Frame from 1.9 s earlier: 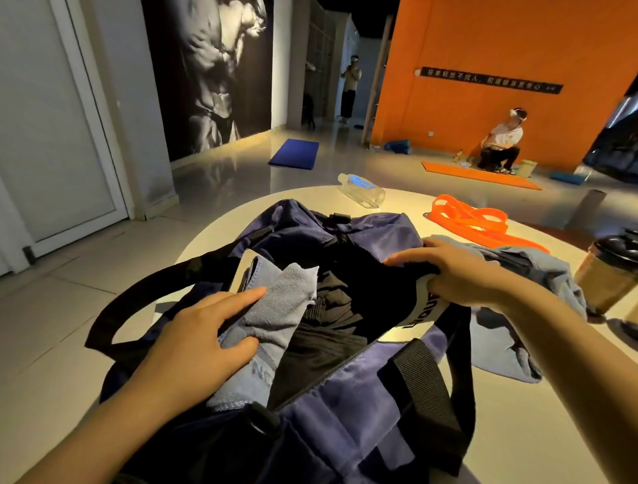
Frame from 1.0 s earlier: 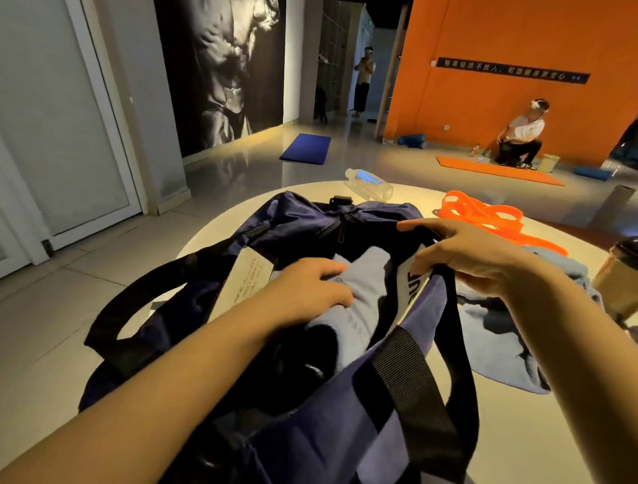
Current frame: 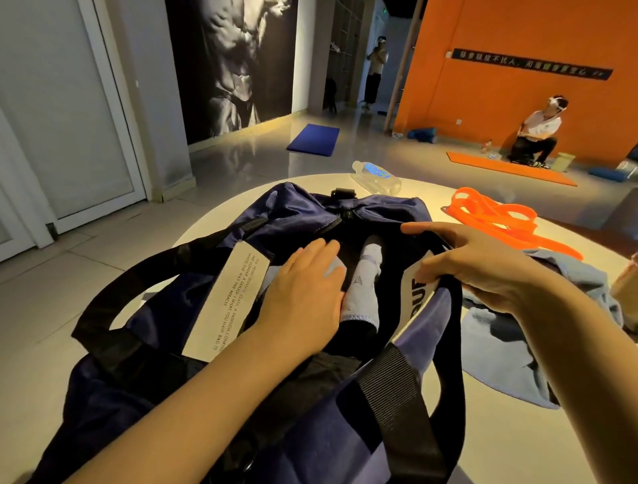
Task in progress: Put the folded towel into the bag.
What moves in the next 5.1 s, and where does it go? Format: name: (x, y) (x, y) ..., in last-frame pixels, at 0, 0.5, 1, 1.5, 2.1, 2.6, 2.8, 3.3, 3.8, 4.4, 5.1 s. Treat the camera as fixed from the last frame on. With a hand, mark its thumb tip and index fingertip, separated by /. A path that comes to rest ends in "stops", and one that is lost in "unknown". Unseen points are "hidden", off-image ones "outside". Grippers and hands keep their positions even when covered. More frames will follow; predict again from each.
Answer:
navy duffel bag: (309, 379) (304, 381) (331, 394) (308, 382) (331, 386) (333, 389) (337, 390) (332, 382) (303, 342) (282, 295) (234, 288)
folded gray-blue towel: (357, 289) (357, 289) (300, 293) (356, 317) (298, 293) (308, 296) (311, 301) (312, 288) (274, 237) stops
left hand: (341, 283)/(343, 260) (338, 287)/(338, 266) (363, 318)/(361, 300) (366, 300)/(360, 270) (369, 315)/(368, 290) (383, 328)/(382, 289) (387, 324)/(393, 274) (379, 314)/(372, 287) (271, 282)/(285, 248) (218, 190)/(245, 165) (393, 412)/(375, 370)
right hand: (414, 276)/(395, 233) (426, 261)/(398, 222) (451, 262)/(421, 227) (457, 277)/(424, 241) (455, 261)/(418, 225) (432, 254)/(406, 231) (435, 261)/(412, 236) (445, 253)/(417, 208) (418, 299)/(423, 227) (353, 214)/(358, 157) (503, 375)/(499, 357)

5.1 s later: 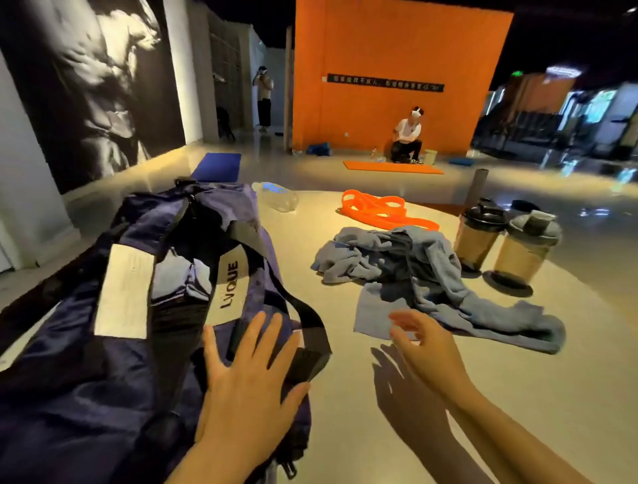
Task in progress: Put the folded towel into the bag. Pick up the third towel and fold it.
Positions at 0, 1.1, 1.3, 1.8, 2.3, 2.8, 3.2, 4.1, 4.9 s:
navy duffel bag: (150, 334) (216, 295) stops
gray Yoga Fitness towel: (454, 284) (436, 273) (438, 273) (437, 295) (446, 310) (449, 317) (450, 313) (439, 310) (489, 313)
left hand: (309, 385)/(294, 359) (418, 335)/(399, 306) (414, 333)/(398, 300) (413, 326)/(405, 295) (452, 355)/(437, 348) (416, 358)/(437, 339) (418, 330)/(423, 324) (424, 331)/(423, 326) (360, 261)/(389, 248)
right hand: (389, 328)/(386, 316) (436, 262)/(449, 254) (461, 227)/(456, 232) (476, 366)/(480, 362) (462, 372)/(473, 361) (514, 357)/(509, 343) (553, 352)/(558, 330) (467, 362)/(475, 322) (609, 266)/(591, 268)

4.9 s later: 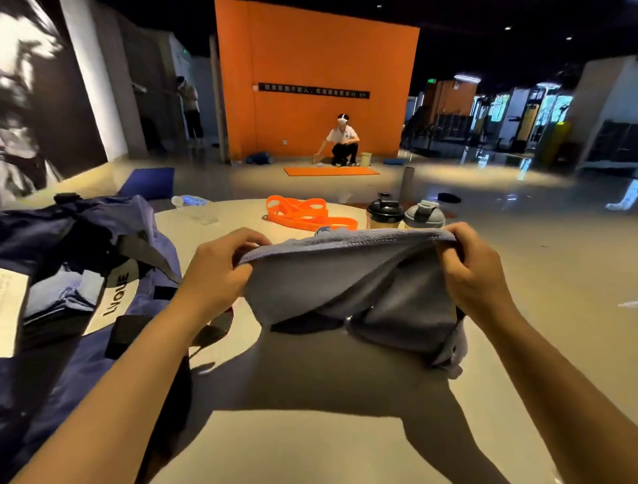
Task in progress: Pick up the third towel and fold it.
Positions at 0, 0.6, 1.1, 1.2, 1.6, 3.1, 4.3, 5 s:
gray Yoga Fitness towel: (359, 289) (351, 339) (354, 337) (365, 356) (351, 354) (315, 333) (311, 356) (313, 317)
left hand: (244, 258)/(268, 244) (261, 222)/(264, 211) (229, 302)/(242, 291) (264, 327)/(270, 309) (304, 377)/(308, 349) (352, 371)/(363, 360) (234, 291)/(226, 289) (224, 305)/(220, 293)
right hand: (438, 236)/(429, 239) (464, 213)/(459, 208) (349, 388)/(350, 372) (327, 434)/(324, 406) (399, 407)/(394, 375) (424, 388)/(413, 370) (426, 331)/(418, 333) (439, 266)/(431, 255)

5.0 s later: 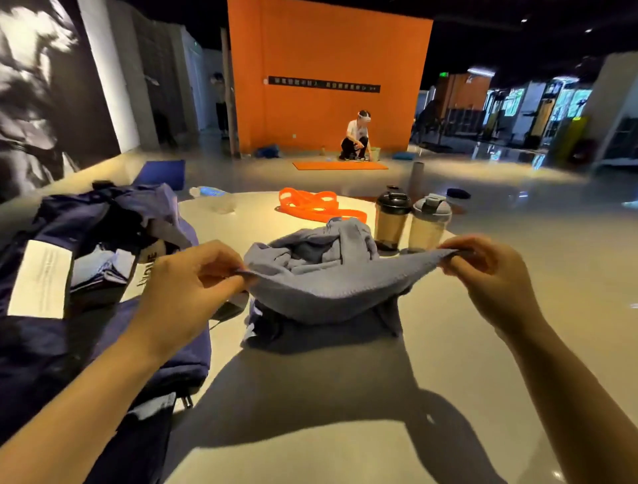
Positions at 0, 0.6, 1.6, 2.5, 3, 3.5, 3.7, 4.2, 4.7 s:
gray Yoga Fitness towel: (329, 294) (332, 360) (335, 216) outside outside (346, 217) (338, 274) (331, 328) (336, 359)
left hand: (255, 280)/(252, 270) (241, 414)/(249, 385) (281, 158)/(246, 88) unknown
right hand: (441, 253)/(435, 244) (436, 395)/(433, 387) (443, 111)/(462, 68) unknown

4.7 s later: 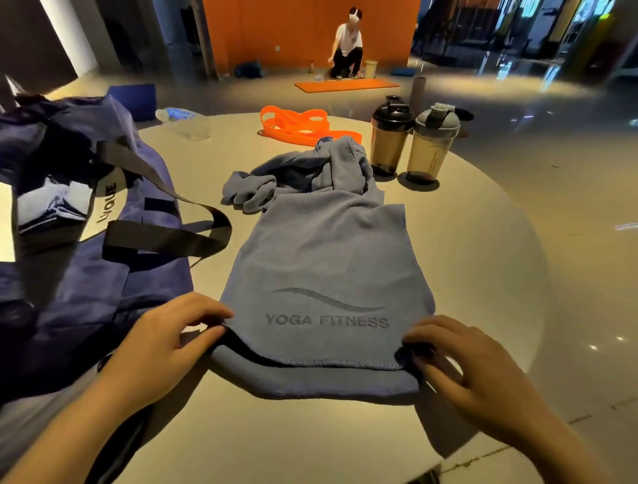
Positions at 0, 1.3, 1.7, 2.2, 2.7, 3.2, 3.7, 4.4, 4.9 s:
gray Yoga Fitness towel: (329, 289) (325, 294) (323, 294) (329, 294) (328, 292) (323, 271) (328, 266) (325, 244) (358, 43)
left hand: (233, 327)/(236, 315) (237, 385)/(236, 351) (247, 399)/(237, 352) (228, 377)/(243, 349) (246, 371)/(260, 350) (238, 314)/(256, 308) (235, 304)/(247, 293) (226, 238)/(233, 218) outside
right hand: (404, 358)/(398, 347) (443, 383)/(441, 371) (449, 367)/(433, 349) (448, 345)/(435, 331) (444, 350)/(434, 338) (477, 330)/(453, 302) (440, 297)/(427, 279) (456, 218)/(454, 210) outside

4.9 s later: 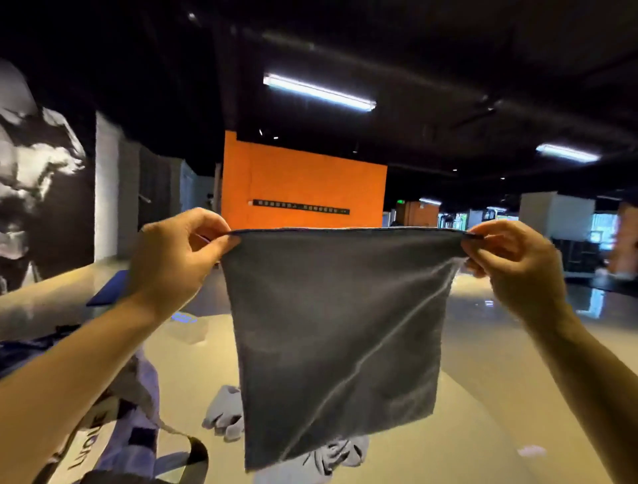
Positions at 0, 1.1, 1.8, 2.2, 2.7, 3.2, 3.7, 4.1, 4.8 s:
gray Yoga Fitness towel: (339, 334) (360, 396) outside outside outside outside outside outside outside
left hand: (241, 235)/(233, 237) (186, 242)/(214, 234) (268, 445)/(269, 444) (250, 460)/(246, 422) (273, 443)/(253, 430) (272, 460)/(263, 429) (246, 444)/(236, 412) (251, 454)/(241, 417) outside
right hand: (461, 245)/(463, 235) (536, 226)/(550, 222) (382, 423)/(384, 422) (378, 443)/(380, 446) (371, 443)/(373, 450) (379, 441)/(381, 444) (396, 418)/(398, 413) (389, 433)/(392, 430) (422, 471)/(423, 475)

